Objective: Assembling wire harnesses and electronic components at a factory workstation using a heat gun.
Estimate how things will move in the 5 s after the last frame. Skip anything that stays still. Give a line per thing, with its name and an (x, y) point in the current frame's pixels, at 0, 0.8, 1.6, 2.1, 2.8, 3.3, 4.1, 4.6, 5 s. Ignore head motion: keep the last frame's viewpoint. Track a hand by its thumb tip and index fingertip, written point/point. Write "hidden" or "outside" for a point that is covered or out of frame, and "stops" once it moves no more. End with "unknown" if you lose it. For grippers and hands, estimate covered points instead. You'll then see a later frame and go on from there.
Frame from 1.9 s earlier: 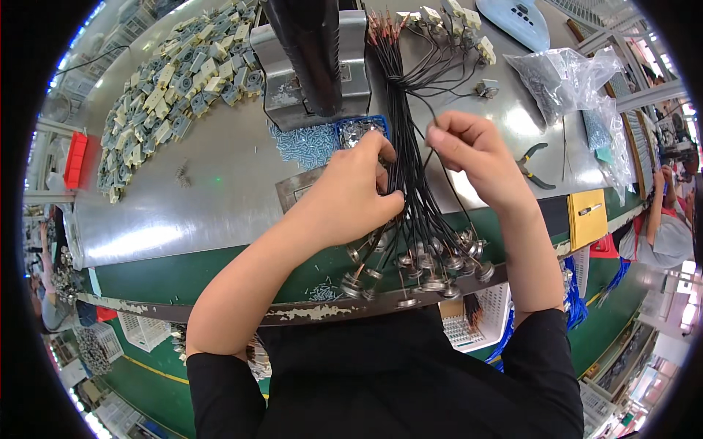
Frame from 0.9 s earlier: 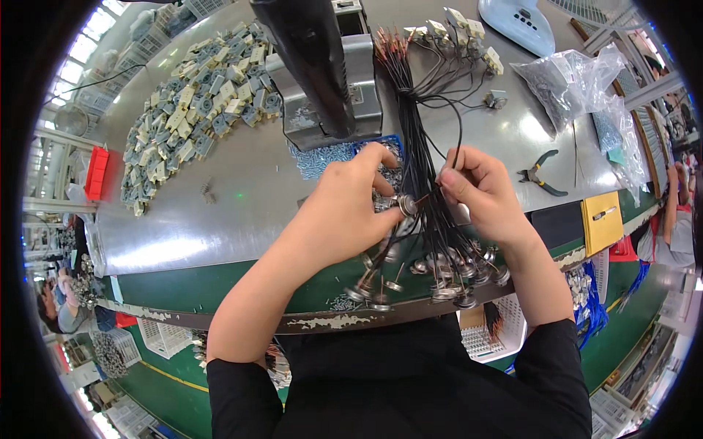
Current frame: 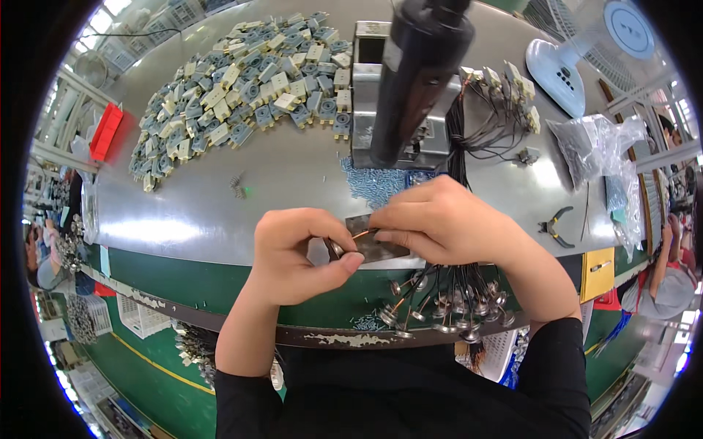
round metal sensor capsule with black wire: (335, 248) (351, 215) (386, 259) (390, 256) (360, 215) (366, 212) (416, 222) (457, 206) (436, 203)
grey and cream switch block with brass terminals: hidden hidden hidden hidden hidden hidden (148, 184) (185, 211) (253, 252)
left hand: (355, 253)/(347, 239) (353, 227)/(364, 203) (391, 277)/(391, 256) (399, 275)/(397, 253) (367, 219)/(375, 210) (371, 219)/(374, 201) (157, 182)/(146, 176) (168, 215)/(178, 199) (221, 251)/(244, 193)
right hand: (385, 240)/(380, 225) (391, 222)/(380, 211) (390, 263)/(410, 239) (387, 245)/(400, 236) (400, 230)/(371, 209) (402, 216)/(371, 193) (431, 210)/(426, 192) (437, 199)/(436, 192) (428, 203)/(426, 194)

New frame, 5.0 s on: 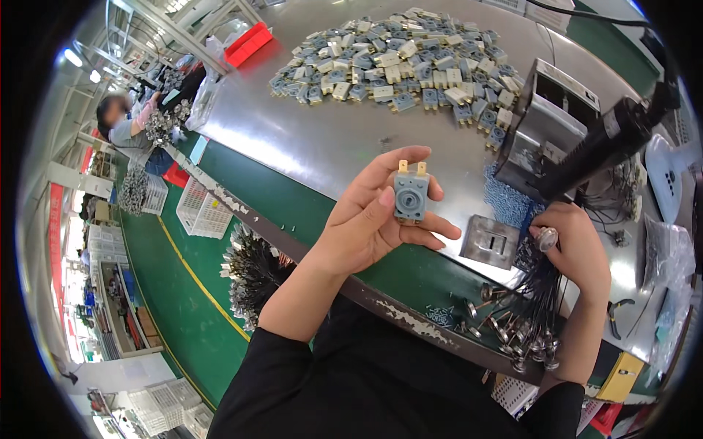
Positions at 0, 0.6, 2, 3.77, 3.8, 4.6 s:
round metal sensor capsule with black wire: (546, 238) (560, 243) (548, 244) (521, 227) (520, 227) (522, 213)
grey and cream switch block with brass terminals: (410, 195) (494, 229) (493, 242) stops
left hand: (383, 179)/(420, 145) (489, 245)/(499, 215) (475, 224)/(490, 211) (507, 220)/(511, 202) (504, 220)/(509, 204) (475, 213)/(480, 198)
right hand: (541, 235)/(541, 226) (541, 232)/(542, 223) (551, 248)/(536, 233) (518, 241)/(520, 224) (518, 242)/(521, 225) (547, 238)/(532, 228)

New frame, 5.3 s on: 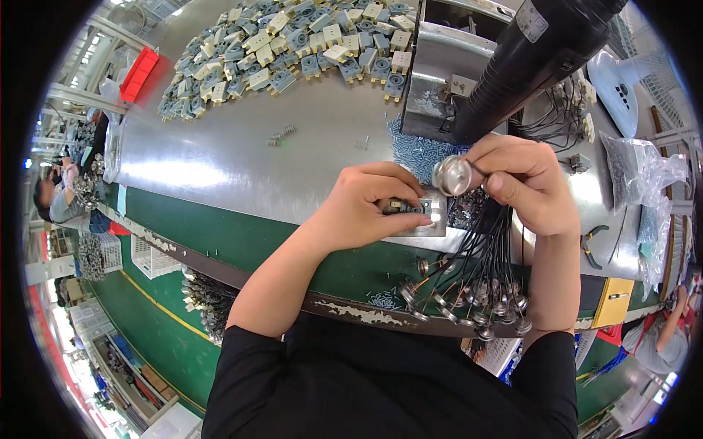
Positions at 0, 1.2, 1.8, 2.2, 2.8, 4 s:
round metal sensor capsule with black wire: (454, 176) (420, 209) stops
left hand: (419, 224)/(413, 203) (421, 226)/(420, 197) (418, 229)/(421, 203) (419, 228)/(423, 202) (423, 226)/(427, 201) (425, 227)/(434, 204)
right hand: (484, 184)/(471, 178) (456, 207)/(447, 199) (455, 213)/(448, 203) (455, 205)/(449, 196) (462, 194)/(450, 187) (649, 146)/(620, 66)

